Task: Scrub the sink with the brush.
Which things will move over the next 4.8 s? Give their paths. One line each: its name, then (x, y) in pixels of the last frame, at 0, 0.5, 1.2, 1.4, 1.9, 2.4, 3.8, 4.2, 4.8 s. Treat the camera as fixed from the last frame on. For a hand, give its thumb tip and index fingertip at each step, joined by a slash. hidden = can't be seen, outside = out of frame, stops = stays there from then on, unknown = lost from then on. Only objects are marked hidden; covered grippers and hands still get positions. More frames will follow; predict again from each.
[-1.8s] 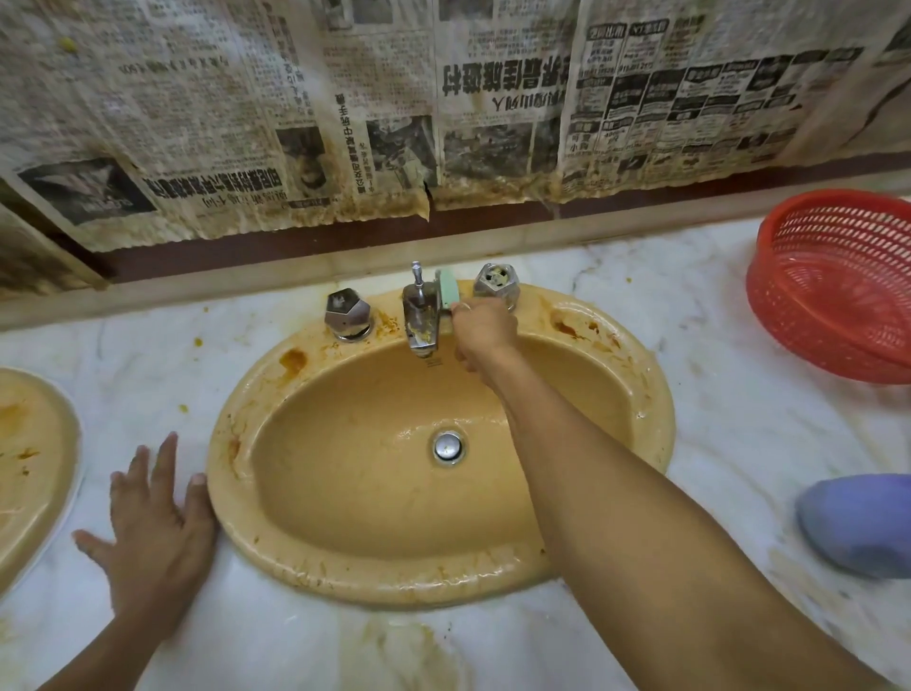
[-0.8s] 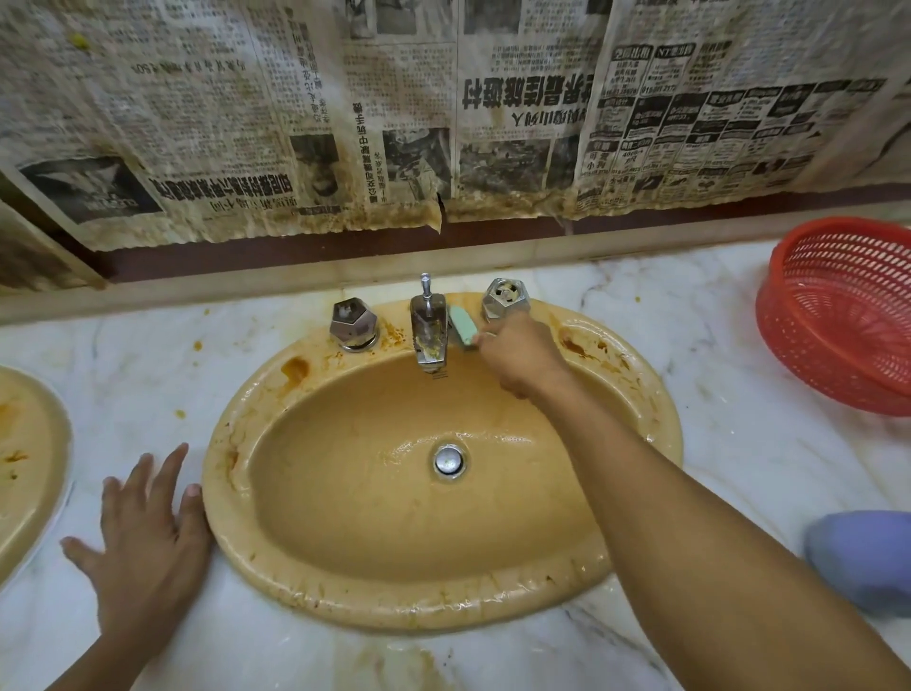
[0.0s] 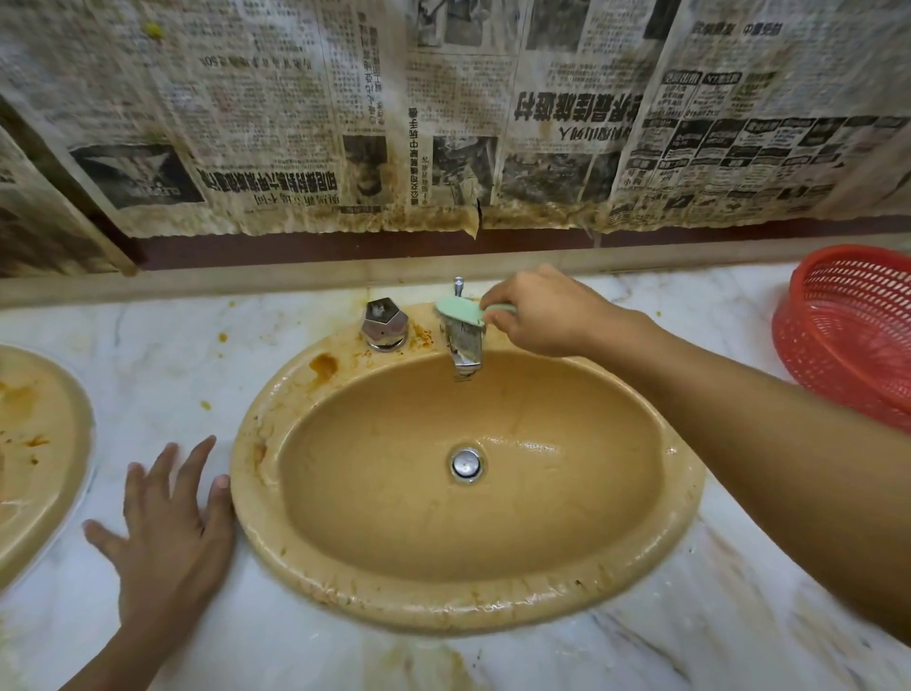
mint green scrub brush: (467, 311) (477, 341) (486, 294) (491, 300) (445, 301) (456, 353) (445, 304) (453, 330) (457, 352)
left hand: (213, 480)/(203, 445) (215, 479)/(206, 444) (216, 481)/(208, 442) (215, 481)/(210, 441) (214, 481)/(210, 440) (209, 482)/(208, 443) (213, 488)/(226, 454) (210, 482)/(223, 449) (215, 482)/(226, 457)
right hand: (487, 311)/(481, 316) (506, 338)/(492, 333) (511, 298)/(505, 296) (511, 296)/(505, 299) (470, 296)/(470, 309) (488, 356)/(478, 340) (457, 296)/(454, 294) (467, 316)/(460, 317) (482, 341)/(466, 334)

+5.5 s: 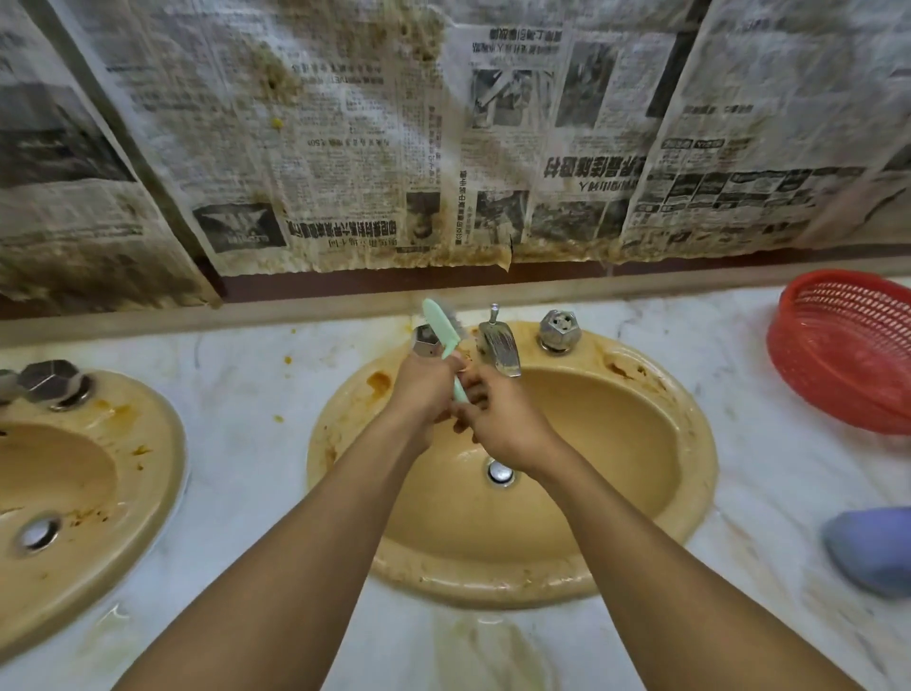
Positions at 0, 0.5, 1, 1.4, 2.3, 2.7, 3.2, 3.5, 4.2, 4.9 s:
mint green scrub brush: (447, 335) (460, 348) (470, 343) (471, 335) (471, 348) (470, 357) (469, 326) (467, 350) (469, 364) (476, 364)
left hand: (461, 354)/(469, 365) (454, 363)/(443, 371) (462, 355)/(456, 355) (466, 348)/(464, 344) (469, 357)/(462, 350) (463, 367)/(462, 361) (466, 344)/(468, 345) (456, 361)/(459, 360) (454, 380)/(458, 381) (442, 367)/(466, 354)
right hand: (455, 404)/(452, 385) (680, 478)/(701, 459) (725, 519)/(746, 496) stops

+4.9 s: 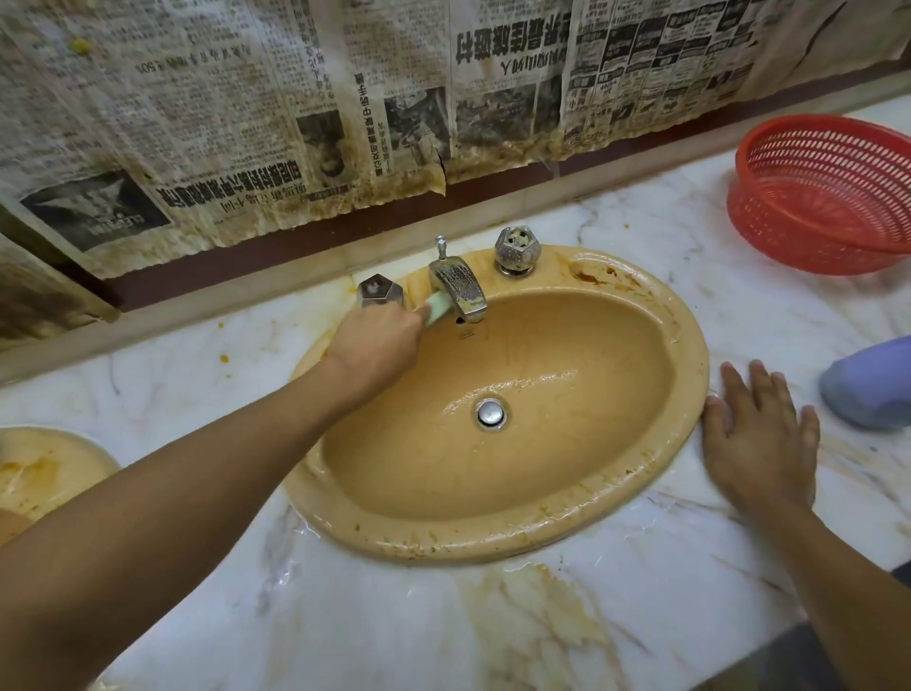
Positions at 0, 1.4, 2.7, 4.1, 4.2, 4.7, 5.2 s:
mint green scrub brush: (436, 308) (349, 333) (407, 318) (394, 272) (405, 268) (367, 260) (344, 330)
left hand: (400, 321)/(422, 301) (332, 349)/(339, 337) (372, 335)/(402, 294) (378, 271)/(391, 267) (389, 264)/(402, 262) (343, 261)/(358, 258) (325, 328)/(341, 325)

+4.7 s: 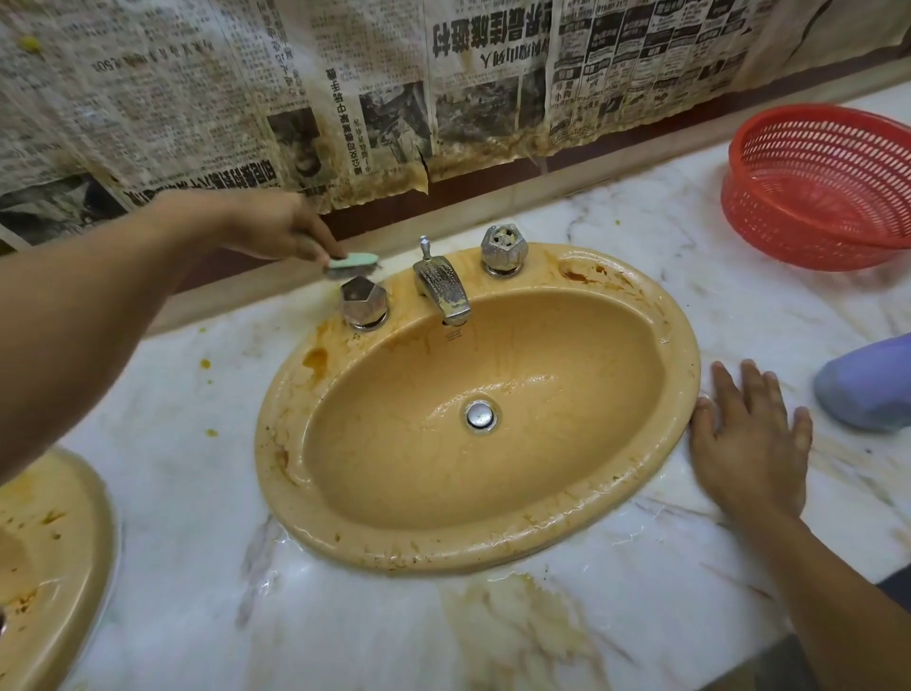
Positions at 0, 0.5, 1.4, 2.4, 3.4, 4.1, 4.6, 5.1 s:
mint green scrub brush: (347, 262) (326, 334) (355, 347) (323, 349) (296, 412) (289, 439) (282, 477) (275, 474)
left hand: (322, 264)/(339, 260) (305, 333)/(322, 329) (328, 364)/(358, 333) (305, 360)/(321, 347) (274, 433)/(290, 407) (270, 476)/(291, 442) (260, 514)/(279, 475) (252, 503)/(261, 470)

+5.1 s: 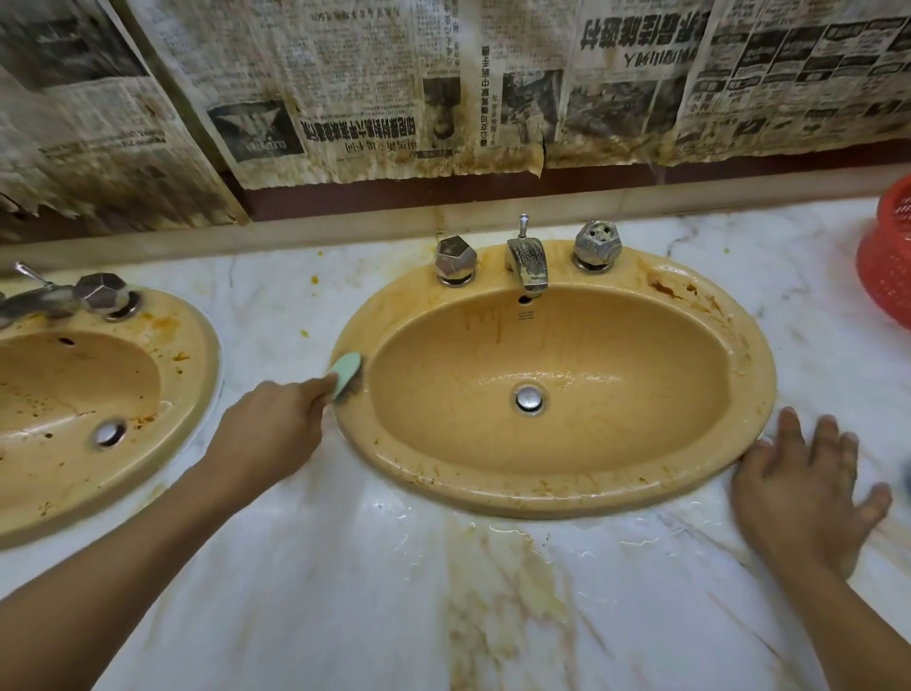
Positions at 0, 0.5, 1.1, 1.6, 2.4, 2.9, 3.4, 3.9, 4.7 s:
mint green scrub brush: (343, 373) (361, 293) (343, 380) (357, 382) (469, 494) (399, 462) (376, 441) (374, 421) (509, 495)
left hand: (320, 387)/(334, 368) (342, 302)/(355, 298) (319, 404)/(340, 377) (335, 399)/(355, 374) (456, 552)/(467, 489) (394, 521)/(406, 455) (349, 468)/(369, 435) (353, 452)/(369, 416) (497, 554)/(502, 476)

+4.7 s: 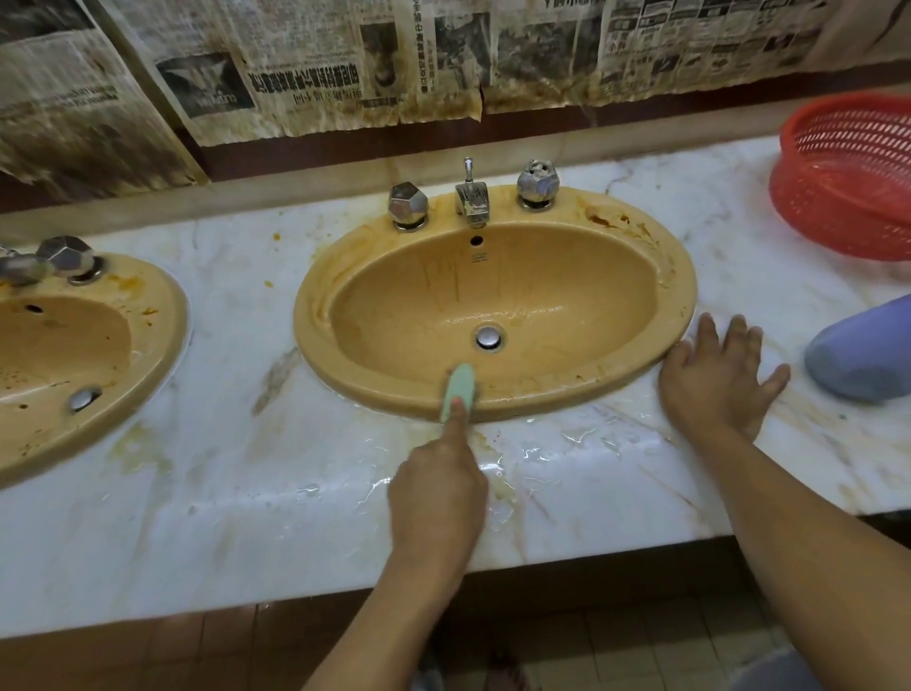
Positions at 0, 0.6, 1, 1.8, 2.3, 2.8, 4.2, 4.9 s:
mint green scrub brush: (458, 390) (489, 372) (456, 373) (552, 385) (539, 372) (400, 395) (527, 401) (685, 314)
left hand: (449, 441)/(451, 374) (467, 414)/(479, 365) (455, 400)/(432, 365) (354, 428)/(356, 395) (317, 407)/(289, 363) (321, 402)/(291, 359) (312, 406)/(295, 377) (337, 396)/(302, 370)
right hand: (692, 345)/(714, 320) (692, 346)/(714, 319) (645, 370)/(640, 359) (571, 388)/(549, 402) (544, 386)/(564, 398) (422, 412)/(429, 396) (548, 421)/(548, 384) (711, 324)/(707, 333)

